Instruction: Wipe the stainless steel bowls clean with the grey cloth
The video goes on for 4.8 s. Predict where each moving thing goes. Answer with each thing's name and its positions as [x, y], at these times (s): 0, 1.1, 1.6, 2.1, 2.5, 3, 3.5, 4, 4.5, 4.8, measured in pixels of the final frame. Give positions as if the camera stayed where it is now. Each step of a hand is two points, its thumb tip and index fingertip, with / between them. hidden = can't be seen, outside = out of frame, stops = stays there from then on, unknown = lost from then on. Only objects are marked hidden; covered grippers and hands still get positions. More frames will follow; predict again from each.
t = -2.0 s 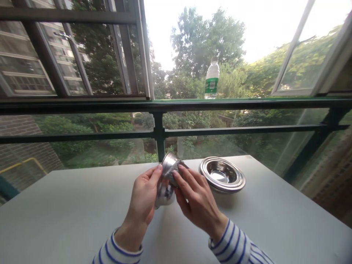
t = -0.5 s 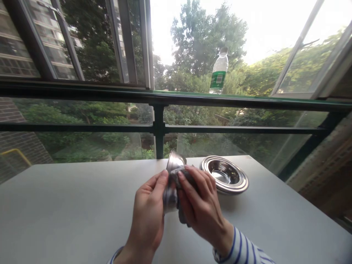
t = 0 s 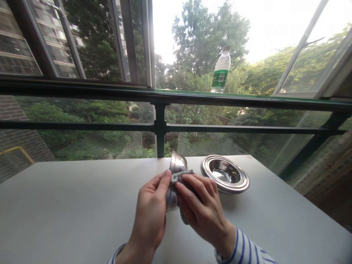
small stainless steel bowl: [175, 179] [176, 191] [173, 178] [170, 181] [172, 182] [169, 179] [168, 179] [172, 181] [172, 180] [176, 180]
grey cloth: [182, 185] [186, 196] [175, 185] [174, 188] [178, 193] [173, 193] [172, 192] [176, 198] [175, 190] [180, 187]
left hand: [175, 173]/[178, 171] [177, 173]/[180, 171] [172, 171]/[175, 170] [167, 170]/[172, 170] [167, 170]/[172, 168] [164, 169]/[168, 168] [163, 167]/[167, 166] [167, 169]/[171, 170] [171, 172]/[174, 170] [175, 173]/[178, 169]
right hand: [183, 196]/[176, 184] [186, 189]/[177, 172] [173, 205]/[163, 188] [175, 203]/[166, 187] [175, 206]/[167, 189] [175, 210]/[165, 198] [174, 210]/[165, 195] [175, 206]/[168, 187] [178, 207]/[169, 189] [183, 204]/[173, 187]

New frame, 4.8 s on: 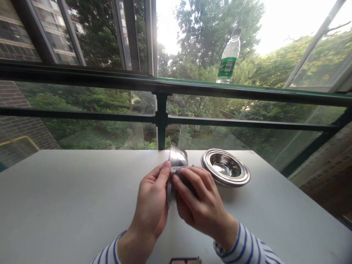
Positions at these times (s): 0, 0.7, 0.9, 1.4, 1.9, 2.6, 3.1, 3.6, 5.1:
small stainless steel bowl: [177, 170] [180, 172] [181, 174] [182, 177] [181, 180] [180, 179] [178, 177] [179, 166] [181, 173]
grey cloth: [180, 177] [183, 193] [188, 193] [188, 193] [191, 193] [189, 186] [183, 177] [180, 179] [184, 189]
left hand: [176, 164]/[179, 160] [179, 167]/[183, 164] [180, 169]/[185, 167] [180, 171]/[183, 174] [178, 170]/[180, 183] [178, 169]/[180, 180] [175, 167]/[177, 175] [172, 164]/[176, 169] [178, 168]/[183, 166]
right hand: [183, 193]/[173, 177] [185, 189]/[177, 170] [191, 183]/[182, 164] [188, 186]/[179, 169] [190, 180]/[182, 166] [188, 186]/[178, 172] [184, 190]/[176, 176] [182, 194]/[172, 181] [187, 188]/[179, 171]

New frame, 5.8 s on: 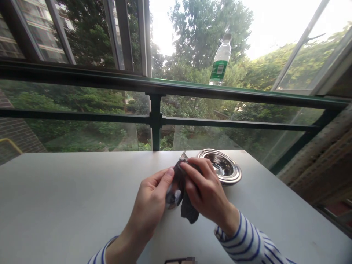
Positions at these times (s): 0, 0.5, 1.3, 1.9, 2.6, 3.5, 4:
left hand: [176, 171]/[182, 172] [175, 171]/[181, 178] [174, 168]/[180, 169] [167, 163]/[172, 163] [172, 167]/[179, 171] [178, 173]/[178, 187] [177, 174]/[179, 191]
right hand: [188, 178]/[180, 165] [186, 182]/[177, 169] [184, 181]/[176, 163] [184, 184]/[176, 166] [185, 184]/[177, 169] [187, 183]/[178, 171] [193, 171]/[184, 161]

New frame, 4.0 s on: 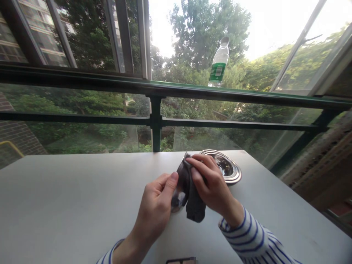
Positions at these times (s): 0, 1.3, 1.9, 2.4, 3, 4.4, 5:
small stainless steel bowl: [180, 183] [168, 173] [171, 175] [174, 176] [175, 176] [183, 184] [172, 179]
grey cloth: [192, 191] [170, 185] [177, 199] [178, 199] [180, 199] [196, 193] [180, 187]
left hand: [177, 175]/[179, 191] [159, 162]/[166, 162] [168, 165]/[176, 163] [172, 170]/[181, 169] [175, 173]/[182, 176] [181, 178]/[182, 193] [172, 170]/[177, 174]
right hand: [193, 172]/[184, 162] [168, 205]/[159, 187] [177, 191]/[172, 174] [180, 192]/[173, 173] [181, 188]/[174, 171] [197, 167]/[188, 158] [178, 199]/[170, 184]

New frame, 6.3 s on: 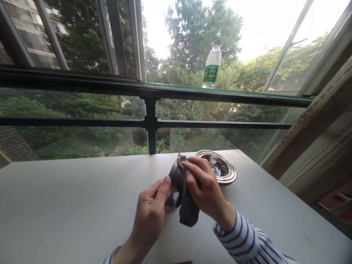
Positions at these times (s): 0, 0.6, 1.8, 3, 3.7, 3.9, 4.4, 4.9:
grey cloth: [188, 195] [183, 191] [183, 196] [178, 200] [179, 198] [186, 196] [185, 192] [191, 192]
left hand: [173, 178]/[176, 191] [172, 179]/[174, 193] [168, 181]/[172, 196] [164, 174]/[169, 177] [165, 176]/[171, 174] [168, 179]/[175, 178] [170, 179]/[175, 181] [167, 178]/[174, 182]
right hand: [189, 175]/[180, 165] [181, 192]/[171, 179] [184, 178]/[176, 167] [176, 197]/[167, 178] [178, 188]/[170, 174] [186, 181]/[176, 169] [184, 187]/[173, 177] [190, 170]/[180, 163]

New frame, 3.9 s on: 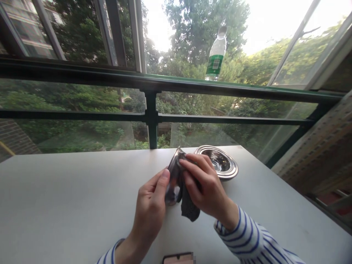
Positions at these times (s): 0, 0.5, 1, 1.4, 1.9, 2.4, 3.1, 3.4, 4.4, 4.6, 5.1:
small stainless steel bowl: [174, 177] [174, 176] [174, 177] [176, 178] [172, 179] [166, 173] [166, 171] [172, 177] [176, 170] [180, 176] [180, 178]
grey cloth: [186, 189] [185, 185] [192, 186] [195, 184] [187, 188] [174, 190] [169, 188] [181, 189] [175, 190] [191, 184] [195, 180]
left hand: [168, 173]/[175, 172] [170, 173]/[176, 175] [168, 172]/[174, 176] [168, 173]/[175, 175] [163, 172]/[170, 175] [160, 168]/[165, 172] [161, 167]/[167, 170] [168, 171]/[175, 170] [170, 172]/[175, 164] [178, 177]/[184, 169] [180, 178]/[185, 172]
right hand: [186, 175]/[177, 163] [185, 181]/[173, 170] [191, 165]/[180, 157] [192, 162]/[182, 157] [185, 173]/[176, 159] [174, 197]/[165, 173] [173, 194]/[166, 178] [182, 182]/[173, 163] [179, 191]/[167, 172] [194, 165]/[185, 154] [195, 161]/[186, 153]

